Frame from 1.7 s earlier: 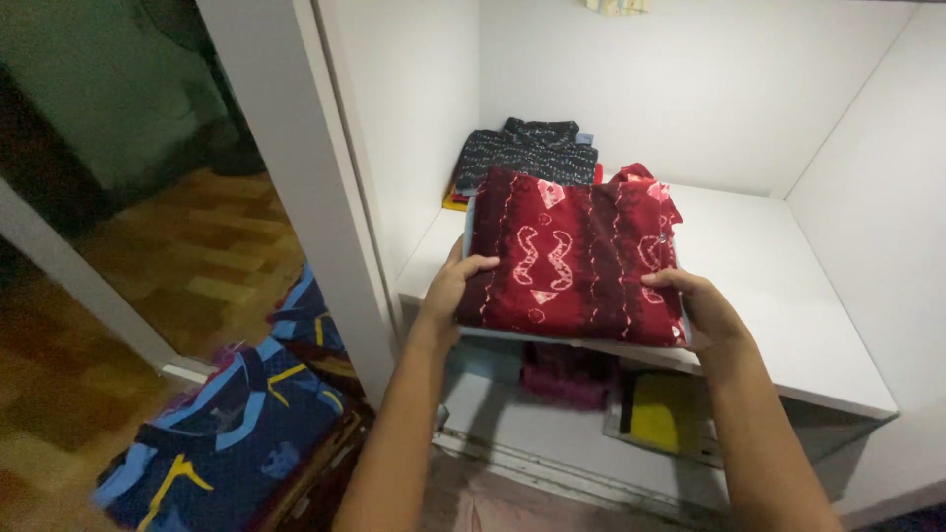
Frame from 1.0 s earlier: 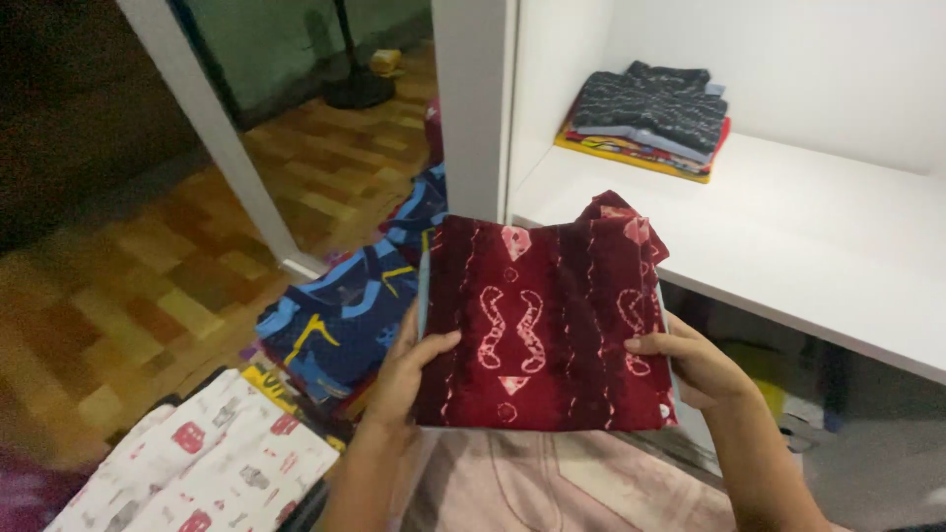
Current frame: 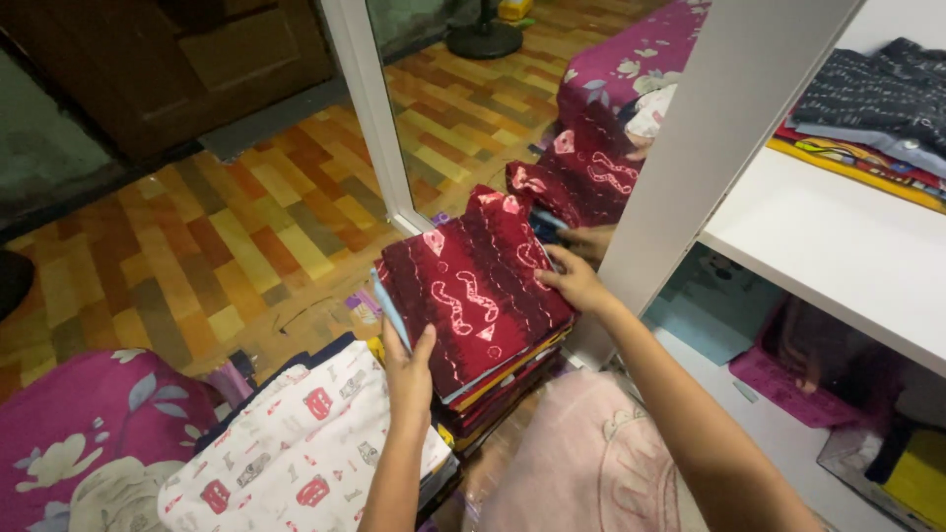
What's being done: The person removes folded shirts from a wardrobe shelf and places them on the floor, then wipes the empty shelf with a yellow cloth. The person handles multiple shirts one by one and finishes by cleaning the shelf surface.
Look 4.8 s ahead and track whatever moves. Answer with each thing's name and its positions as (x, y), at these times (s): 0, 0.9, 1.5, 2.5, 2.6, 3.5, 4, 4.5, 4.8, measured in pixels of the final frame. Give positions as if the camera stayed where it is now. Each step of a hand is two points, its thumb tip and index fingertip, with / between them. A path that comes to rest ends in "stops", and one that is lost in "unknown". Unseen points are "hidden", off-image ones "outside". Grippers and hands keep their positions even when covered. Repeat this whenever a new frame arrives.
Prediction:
maroon patterned folded shirt bundle: (473, 293) (426, 257) stops
black patterned collared shirt bundle: (884, 98) (884, 98) (884, 98) (884, 98) (884, 98) (884, 98) (890, 99) (923, 113) (926, 125)
left hand: (430, 326)/(392, 300) (482, 301)/(452, 269) (488, 303)/(452, 269) (741, 325)/(748, 273) (784, 315)/(799, 262) outside outside outside outside
right hand: (536, 272)/(534, 251) (482, 303)/(487, 254) (514, 305)/(514, 266) (780, 280)/(769, 253) (833, 275)/(821, 245) outside/(942, 181) outside outside outside

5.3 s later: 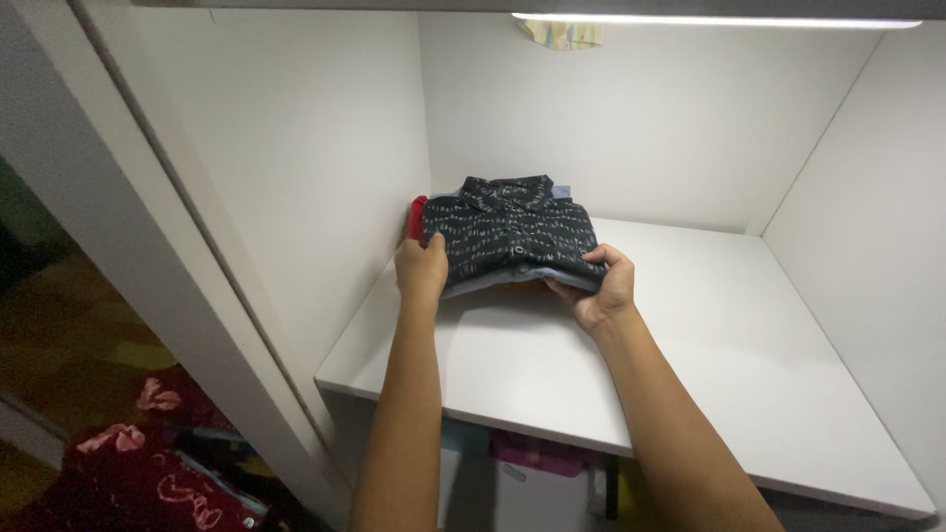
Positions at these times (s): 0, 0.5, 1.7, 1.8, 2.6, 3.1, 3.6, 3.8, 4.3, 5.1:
black patterned collared shirt bundle: (510, 236) (516, 257) (357, 516) (302, 530) (179, 524) (173, 527) (129, 516) stops
left hand: (439, 234)/(429, 247) (445, 254)/(439, 233) outside outside outside outside outside outside outside outside/(229, 499)
right hand: (588, 255)/(567, 247) (598, 291)/(571, 277) outside/(433, 494) outside/(376, 500) (237, 497)/(246, 455) (210, 503)/(229, 450) outside/(151, 508) outside/(149, 508) outside/(157, 513) (291, 517)/(288, 458)

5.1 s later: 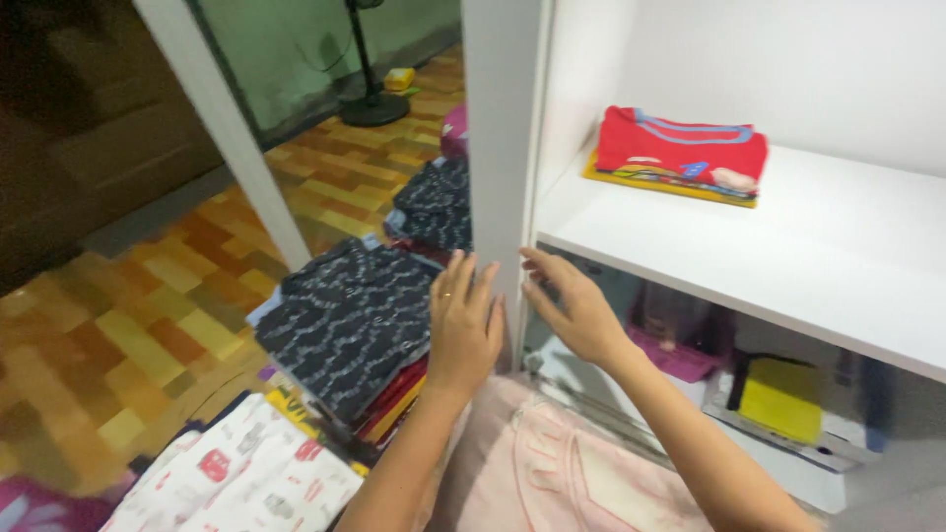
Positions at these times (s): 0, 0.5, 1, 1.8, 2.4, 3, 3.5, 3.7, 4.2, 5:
red T-shirt bundle with blue collar: (680, 155) (680, 155) (686, 129) (688, 197) (681, 209) (686, 252) (666, 325) (608, 354) (384, 341) (358, 315)
left hand: (500, 299)/(491, 263) (650, 241)/(650, 188) (679, 170)/(699, 126) (702, 240)/(710, 202) (620, 190)/(588, 174) (619, 225)/(593, 230) (572, 290)/(578, 283) (510, 329)/(517, 306) (286, 359)/(291, 322) (303, 349)/(283, 341)
right hand: (526, 290)/(526, 252) (721, 225)/(738, 201) (719, 213)/(770, 182) (795, 208)/(801, 203) (736, 217)/(758, 235) (763, 254)/(762, 266) (754, 323)/(746, 314) (697, 340)/(687, 320) (463, 301)/(466, 270) (422, 274)/(432, 252)

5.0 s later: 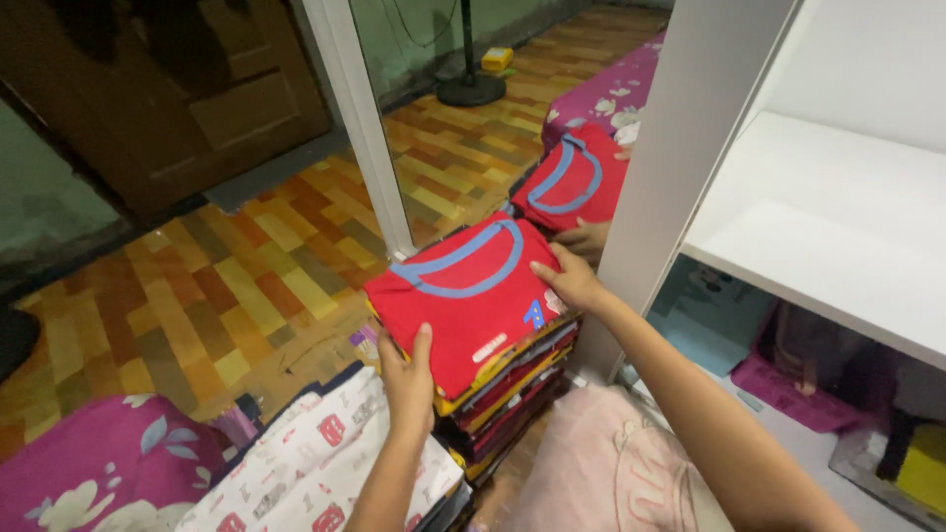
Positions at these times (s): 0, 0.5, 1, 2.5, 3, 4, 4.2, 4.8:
yellow cleaning cloth: (922, 461) (922, 461) (922, 461) (922, 461) (922, 461) (831, 345) (892, 226) (830, 279)
left hand: (424, 331)/(399, 318) (467, 300)/(436, 263) (493, 316)/(472, 281) (890, 515)/(906, 474) outside/(902, 475) (879, 358)/(860, 330) outside outside/(932, 245)
right hand: (535, 264)/(545, 242) (502, 276)/(516, 231) (499, 304)/(503, 260) (940, 517)/(944, 507) outside outside outside outside

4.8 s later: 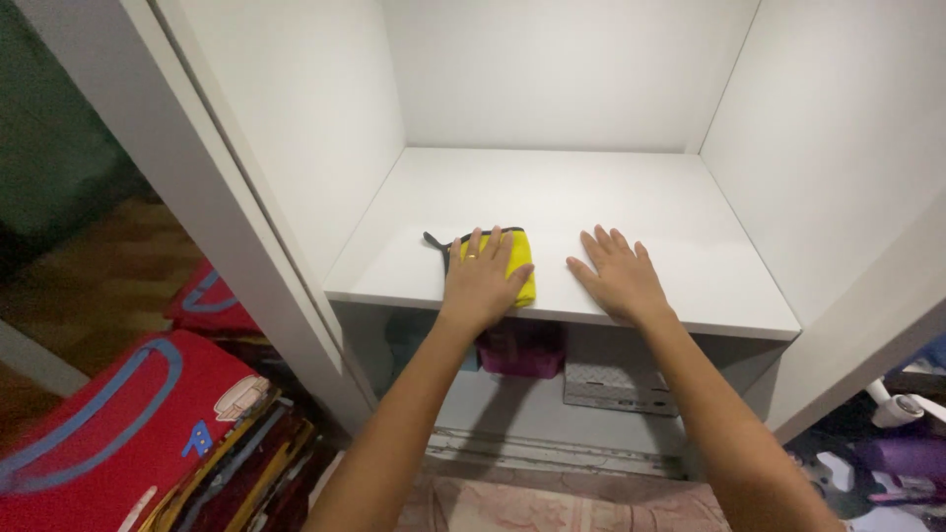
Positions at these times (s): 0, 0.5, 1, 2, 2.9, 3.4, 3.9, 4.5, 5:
yellow cleaning cloth: (495, 266) (408, 261) (403, 262) (456, 284) (512, 301) (510, 255) (385, 242) (485, 272) (520, 227)
left hand: (528, 266)/(506, 231) (440, 260)/(415, 232) (437, 258)/(407, 232) (476, 287)/(462, 259) (543, 308)/(526, 275) (541, 261)/(535, 231) (412, 239)/(401, 213) (514, 277)/(513, 244) (548, 221)/(547, 196)
right hand: (572, 264)/(587, 233) (568, 267)/(582, 238) (566, 266)/(581, 237) (588, 246)/(594, 239) (577, 249)/(587, 236) (578, 253)/(584, 238) (566, 262)/(588, 233) (572, 262)/(592, 233) (569, 208)/(583, 194)

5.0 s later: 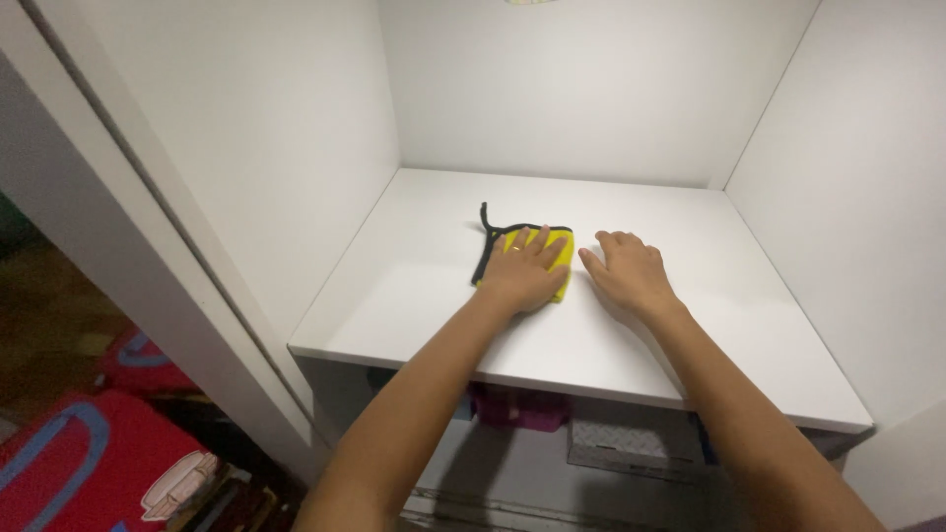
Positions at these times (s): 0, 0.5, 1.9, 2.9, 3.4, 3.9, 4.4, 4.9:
yellow cleaning cloth: (528, 262) (397, 236) (482, 195) (399, 238) (379, 276) (413, 343) (563, 367) (416, 347)
left hand: (561, 267)/(560, 236) (428, 238)/(420, 212) (508, 198)/(502, 178) (426, 241)/(421, 215) (411, 281)/(406, 250) (452, 349)/(446, 313) (610, 402)/(610, 363) (456, 367)/(444, 322)
right hand: (585, 253)/(601, 236) (583, 251)/(599, 227) (603, 264)/(606, 241) (603, 262)/(612, 241) (624, 312)/(632, 283) (633, 343)/(640, 307) stops

